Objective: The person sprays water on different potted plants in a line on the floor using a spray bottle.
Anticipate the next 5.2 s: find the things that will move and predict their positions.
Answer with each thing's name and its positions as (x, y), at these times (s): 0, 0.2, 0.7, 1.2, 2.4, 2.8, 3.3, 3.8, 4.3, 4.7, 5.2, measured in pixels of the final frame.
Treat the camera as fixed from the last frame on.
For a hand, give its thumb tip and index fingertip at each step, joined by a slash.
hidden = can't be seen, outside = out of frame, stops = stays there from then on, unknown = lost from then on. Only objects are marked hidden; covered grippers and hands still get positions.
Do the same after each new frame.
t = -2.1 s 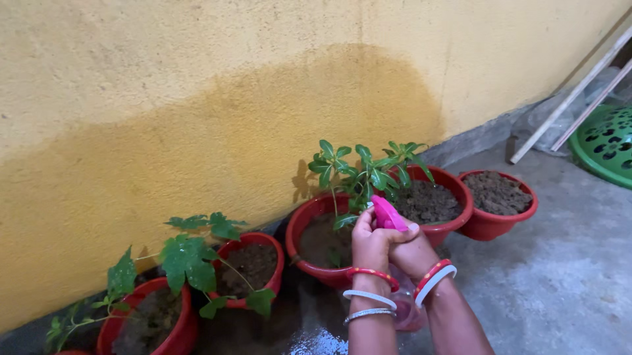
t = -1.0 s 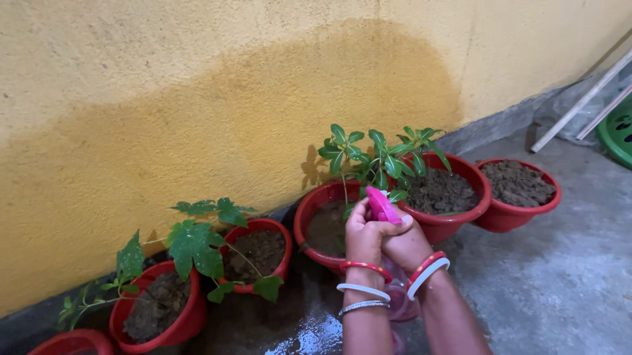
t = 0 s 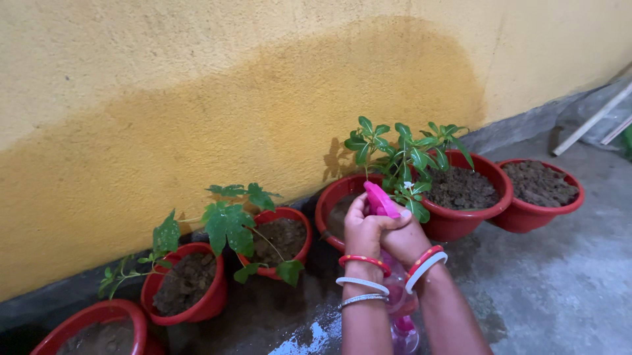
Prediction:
clear spray bottle with pink trigger head: (392, 262) (382, 261) (378, 259) (415, 263) (468, 256) (471, 259) (467, 264) (437, 271) (426, 277) (431, 278) (471, 277)
left hand: (401, 218)/(381, 190) (391, 217)/(371, 189) (385, 215)/(363, 188) (428, 219)/(406, 193) (493, 216)/(466, 186) (495, 218)/(467, 188) (491, 224)/(463, 194) (452, 226)/(424, 199) (429, 232)/(403, 212) (442, 233)/(418, 215) (487, 233)/(461, 209)
right hand: (369, 222)/(365, 199) (357, 222)/(352, 198) (353, 224)/(346, 202) (395, 224)/(390, 210) (446, 215)/(444, 202) (447, 218)/(445, 196) (446, 224)/(444, 198) (412, 234)/(409, 207) (397, 246)/(390, 229) (407, 245)/(400, 230) (446, 242)/(442, 223)

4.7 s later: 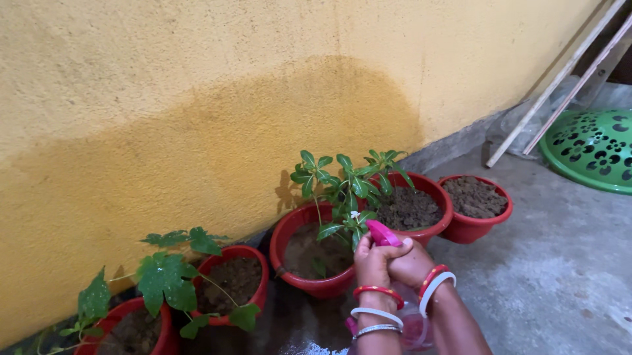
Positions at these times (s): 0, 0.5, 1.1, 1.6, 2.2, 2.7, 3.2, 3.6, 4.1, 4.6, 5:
clear spray bottle with pink trigger head: (400, 289) (438, 286) (452, 276) (455, 257) (434, 257) (436, 271) (433, 269) (435, 267) (435, 258) (445, 253) (439, 250)
left hand: (407, 243)/(386, 226) (450, 242)/(427, 218) (469, 234)/(446, 206) (474, 210)/(451, 185) (454, 210)/(439, 195) (454, 224)/(432, 205) (451, 225)/(430, 202) (453, 223)/(433, 201) (458, 214)/(437, 189) (469, 208)/(445, 180) (462, 207)/(440, 181)
right hand: (377, 256)/(370, 241) (414, 252)/(410, 232) (432, 236)/(429, 226) (433, 219)/(432, 189) (411, 220)/(405, 203) (413, 231)/(411, 219) (409, 232)/(407, 212) (413, 226)/(412, 197) (414, 214)/(414, 192) (423, 210)/(423, 184) (417, 209)/(417, 198)

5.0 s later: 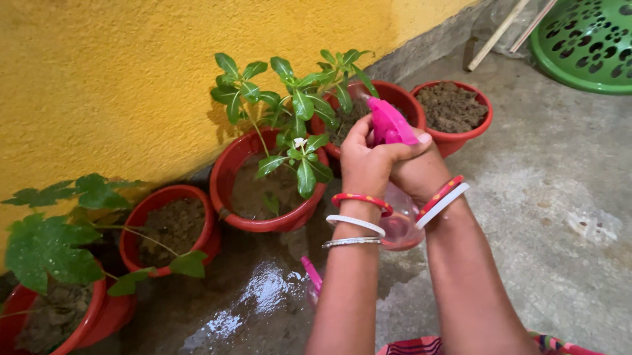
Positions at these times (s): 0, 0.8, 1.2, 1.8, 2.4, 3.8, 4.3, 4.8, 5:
clear spray bottle with pink trigger head: (396, 195) (394, 191) (386, 192) (337, 206) (315, 213) (302, 219) (324, 208) (343, 209) (358, 207)
left hand: (421, 141)/(393, 112) (423, 137)/(392, 105) (409, 135)/(379, 106) (350, 152)/(324, 126) (320, 162)/(294, 136) (308, 170)/(284, 141) (337, 158)/(310, 133) (355, 158)/(324, 130) (374, 156)/(334, 122)
right hand: (369, 150)/(367, 137) (366, 142)/(366, 102) (357, 140)/(351, 116) (305, 163)/(302, 149) (279, 175)/(273, 153) (271, 184)/(263, 158) (295, 171)/(290, 158) (311, 167)/(305, 153) (329, 167)/(324, 145)

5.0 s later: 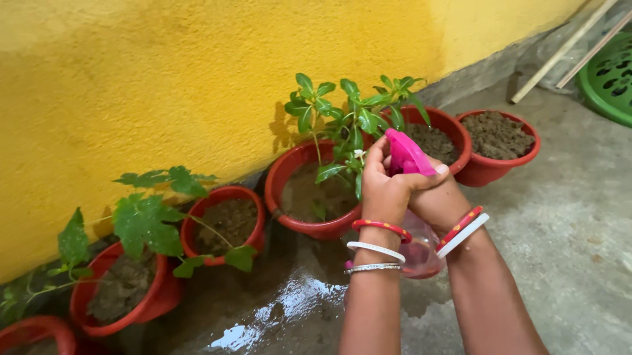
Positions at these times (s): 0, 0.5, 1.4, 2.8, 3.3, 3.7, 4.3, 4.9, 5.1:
clear spray bottle with pink trigger head: (414, 221) (452, 219) (483, 223) (373, 231) (373, 229) (376, 228) (384, 226) (405, 228) (408, 229)
left hand: (439, 172)/(398, 134) (486, 173)/(436, 122) (522, 181)/(471, 120) (394, 185)/(367, 151) (394, 185)/(352, 143) (397, 184)/(354, 141) (405, 180)/(380, 153) (433, 183)/(404, 151) (434, 185)/(406, 154)
right hand: (388, 178)/(386, 155) (426, 173)/(424, 161) (461, 174)/(459, 160) (347, 190)/(343, 176) (347, 190)/(345, 178) (350, 190)/(347, 174) (360, 186)/(356, 172) (378, 187)/(376, 168) (382, 187)/(380, 160)

